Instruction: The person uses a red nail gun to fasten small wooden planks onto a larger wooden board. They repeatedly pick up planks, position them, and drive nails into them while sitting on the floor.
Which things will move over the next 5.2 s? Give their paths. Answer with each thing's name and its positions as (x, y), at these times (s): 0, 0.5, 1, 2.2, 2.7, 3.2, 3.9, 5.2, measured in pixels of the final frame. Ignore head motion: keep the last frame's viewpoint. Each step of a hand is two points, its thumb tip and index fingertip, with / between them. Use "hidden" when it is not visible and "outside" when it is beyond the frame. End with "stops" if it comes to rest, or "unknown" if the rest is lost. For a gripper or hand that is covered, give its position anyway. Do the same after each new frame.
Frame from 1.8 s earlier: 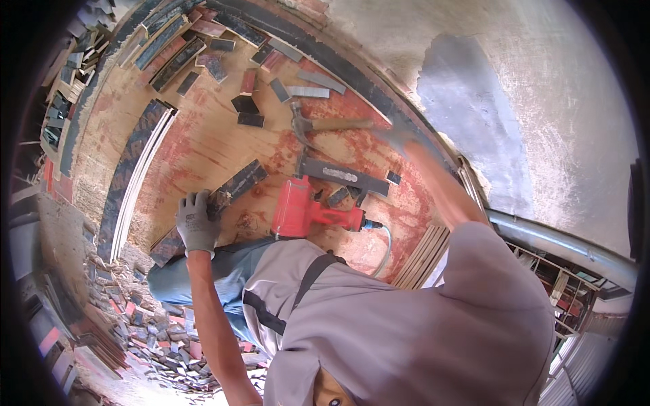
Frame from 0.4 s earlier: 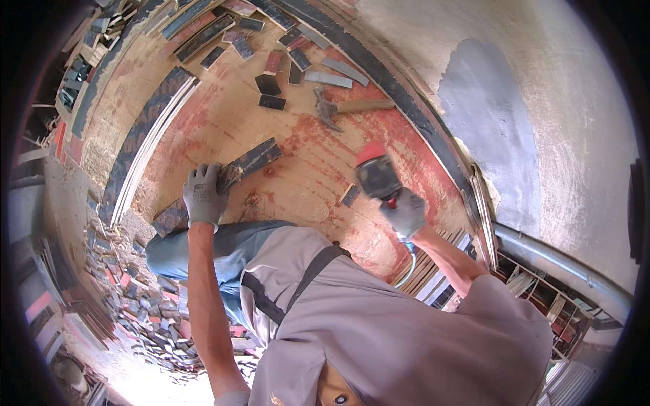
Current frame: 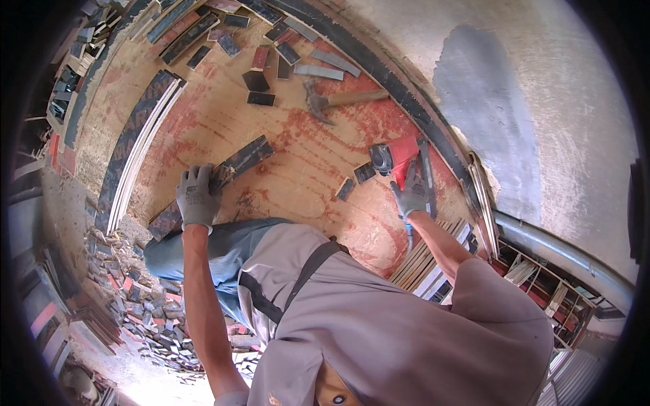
red nail gun: (401, 162) (394, 169) (394, 169) (397, 158) (394, 157) (347, 177) (305, 166) (321, 174)
dark plywood strip: (218, 180) (213, 183) (207, 185) (200, 196) (203, 188) (200, 192) (195, 195) (185, 193)
small dark mottled plywood block: (218, 178) (218, 178) (213, 181) (245, 159) (247, 159) (246, 159) (248, 156) (226, 140)
small grey plywood block: (345, 189) (344, 190) (277, 74) (261, 55) stops
small dark grey plywood block: (365, 172) (356, 173) (287, 88) (270, 50) stops
left hand: (214, 189)/(211, 168) (213, 189)/(210, 170) (208, 193)/(204, 173) (248, 172)/(231, 147) (248, 172)/(234, 150) (246, 169)/(234, 150) (249, 168)/(238, 150) (232, 162)/(213, 134)
right hand: (398, 184)/(412, 160) (358, 187)/(345, 177) (281, 90)/(293, 80) (381, 187)/(412, 167) (385, 180)/(395, 171) (332, 219)/(329, 198) (318, 217)/(305, 198) (344, 194)/(350, 166)

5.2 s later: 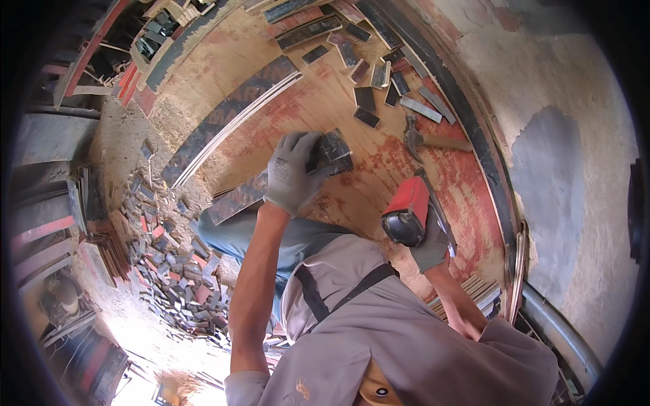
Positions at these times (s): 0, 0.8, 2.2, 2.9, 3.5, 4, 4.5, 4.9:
red nail gun: (411, 210) (398, 224) (398, 224) (398, 224) (398, 224) (400, 220) (426, 214) (400, 204)
claw hammer with wooden handle: (433, 142) (434, 141) (435, 167) (426, 164) stops
dark plywood strip: (274, 178) (254, 151) (214, 202) hidden hidden hidden hidden hidden
dark plywood strip: hidden (287, 180) (287, 180) (276, 185) (273, 174) (280, 169) stops
small dark mottled plywood block: (331, 145) (307, 124) (256, 161) hidden hidden hidden hidden hidden
small black plywood block: (367, 118) (367, 118) (367, 118) (355, 152) (328, 148) stops
left hand: (329, 166)/(321, 135) (302, 140)/(294, 118) (253, 179)/(228, 159) (315, 181)/(312, 154) (328, 163)/(317, 136) (323, 163)/(316, 144) stops
right hand: (410, 228)/(425, 205) (446, 152)/(446, 128) (434, 171)/(447, 161) (362, 162)/(362, 150) (363, 168)/(367, 149) (390, 245)/(418, 212) (400, 238)/(412, 214) (378, 239)/(376, 219)

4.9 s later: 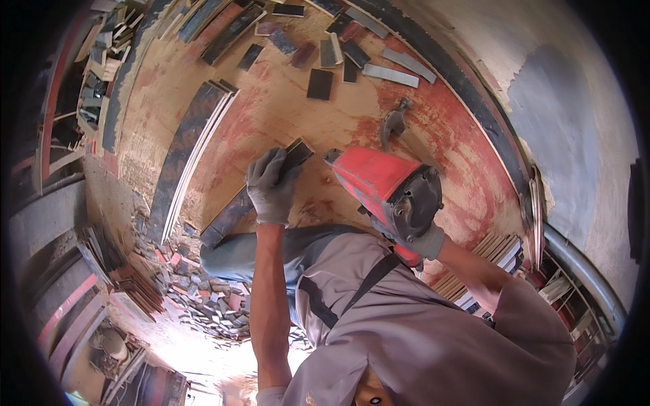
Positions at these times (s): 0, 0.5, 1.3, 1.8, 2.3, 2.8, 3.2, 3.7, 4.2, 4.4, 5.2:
red nail gun: (388, 193) (365, 180) (371, 215) (358, 271) (358, 271) (358, 271) (358, 271) (358, 271) (367, 224) (368, 217) (388, 201)
dark plywood strip: (248, 198) (247, 199) (233, 210) (246, 185) (215, 252) (190, 327) hidden hidden hidden hidden hidden
dark plywood strip: hidden hidden hidden hidden (309, 218) (296, 188) (252, 188) (255, 187) (249, 194) stops
small black plywood block: (297, 155) (285, 161) (266, 171) (238, 162) (156, 194) hidden hidden hidden hidden hidden hidden
wide black plywood block: (320, 84) (320, 84) (320, 84) (320, 84) (320, 84) (320, 84) (315, 85) (300, 154) stops
left hand: (296, 170)/(283, 153) (299, 170)/(286, 151) (282, 177)/(261, 149) (282, 173)/(248, 132) (244, 245)/(231, 214) (289, 266)/(226, 240) (243, 215)/(223, 193) (254, 209)/(230, 183) (298, 168)/(280, 147) (296, 169)/(279, 149) (295, 169)/(281, 156)
right hand: (377, 228)/(370, 206) (371, 215)/(366, 206) (386, 222)/(389, 189) (320, 239)/(318, 175) (301, 266)/(289, 240) (273, 239)/(260, 228) (331, 87)/(308, 76) (313, 160)/(295, 143) (389, 232)/(399, 187) (375, 240)/(389, 191) (380, 238)/(370, 212)

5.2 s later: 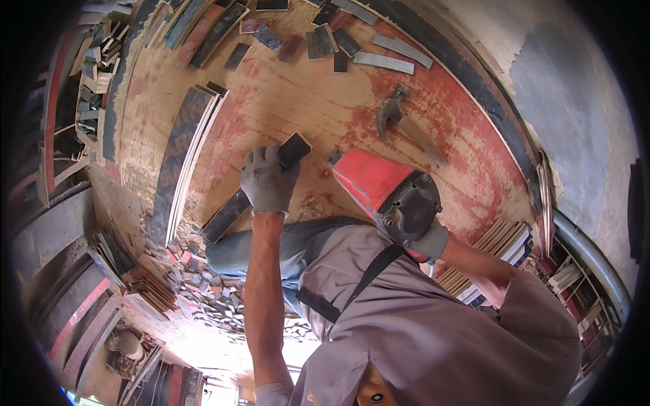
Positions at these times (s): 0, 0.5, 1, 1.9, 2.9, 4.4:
red nail gun: (386, 193) (363, 172) (355, 176) (371, 190) (352, 203) (371, 171)
dark plywood strip: (247, 195) (250, 195) (255, 191) (222, 213) hidden hidden
dark mottled plywood strip: (222, 243) (222, 243) (222, 243) (222, 243) (244, 206) (242, 200)
wide black plywood block: (294, 150) (291, 150) (294, 149) (243, 158) hidden hidden
small dark grey plywood block: (325, 40) (325, 40) (325, 40) (325, 40) (299, 149) (297, 154)
left hand: (293, 163)/(278, 150) (297, 159)/(282, 150) (299, 157)/(285, 147) (263, 171)/(231, 152) (307, 172)/(280, 142) (298, 166)/(286, 151)
right hand: (382, 229)/(371, 203) (373, 208)/(359, 186) (370, 202)/(359, 173) (383, 206)/(391, 173) (315, 159)/(307, 150) (369, 215)/(361, 190)

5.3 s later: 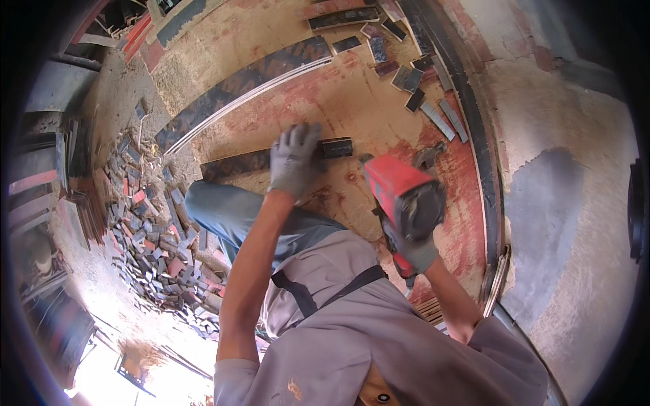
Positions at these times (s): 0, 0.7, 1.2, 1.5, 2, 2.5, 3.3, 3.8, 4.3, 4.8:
red nail gun: (404, 198) (360, 203) (360, 203) (360, 203) (360, 203) (360, 203) (360, 203) (356, 201) (350, 202) (404, 218)
dark mottled plywood strip: (269, 159) (169, 240) hidden hidden hidden hidden hidden hidden hidden hidden
stack of long black lettered plywood strips: (240, 88) (240, 88) (240, 88) (248, 88) (246, 103) (273, 133) (257, 142) (260, 140) (266, 141) (271, 135)
small dark plywood block: (415, 99) (415, 99) (373, 126) (355, 129) (355, 129) (355, 129) (331, 121) (336, 117) stops
small dark grey plywood block: (337, 148) (190, 198) hidden hidden hidden hidden hidden hidden hidden hidden
left hand: (322, 157)/(319, 129) (181, 229)/(161, 212) (167, 182)/(156, 178) (159, 145)/(162, 134) (168, 149)/(177, 136) (185, 165)/(169, 156) (316, 141)/(314, 89) (324, 133)/(320, 85) (330, 129)/(324, 104) (324, 131)/(320, 108)
right hand: (384, 228)/(390, 201) (398, 125)/(415, 124) (372, 132)/(380, 119) (339, 100)/(353, 75) (305, 66)/(307, 61) (363, 114)/(370, 95) (358, 129)/(360, 118) (376, 214)/(390, 191) (344, 231)/(376, 198) (384, 246)/(387, 231)

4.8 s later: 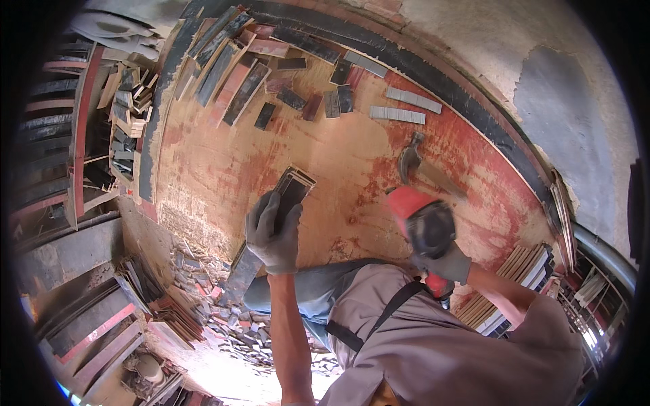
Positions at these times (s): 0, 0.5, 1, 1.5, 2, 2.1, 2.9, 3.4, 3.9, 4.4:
red nail gun: (421, 223) (423, 207) (397, 181) (382, 188) (415, 197) (409, 212) (355, 277) stops
stack of long black lettered plywood strips: (259, 239) (255, 241) (251, 251) (251, 251) (252, 249) (249, 253) (235, 278) stops
pair of long plywood strips nailed together: hidden hidden hidden hidden hidden hidden (270, 264) (282, 286) (273, 302) (261, 316)
small dark plywood block: (291, 192) (293, 191) (292, 191) (292, 187) (292, 187) (287, 189) (214, 206) (230, 226) (217, 261) (211, 306)
left hand: (295, 208)/(277, 197) (297, 205)/(277, 193) (302, 205)/(281, 194) (301, 203)/(274, 187) (304, 205)/(270, 179) (297, 205)/(266, 181) (230, 231)/(226, 205) (301, 320)/(290, 288) (308, 339)/(291, 310) (308, 365)/(275, 332)
right hand: (411, 263)/(413, 242) (416, 249)/(415, 242) (417, 227)/(400, 205) (411, 229)/(395, 218) (413, 230)/(401, 215) (413, 243)/(403, 214) (301, 304)/(291, 269) (305, 336)/(285, 305) (312, 356)/(282, 322) (324, 353)/(302, 331)

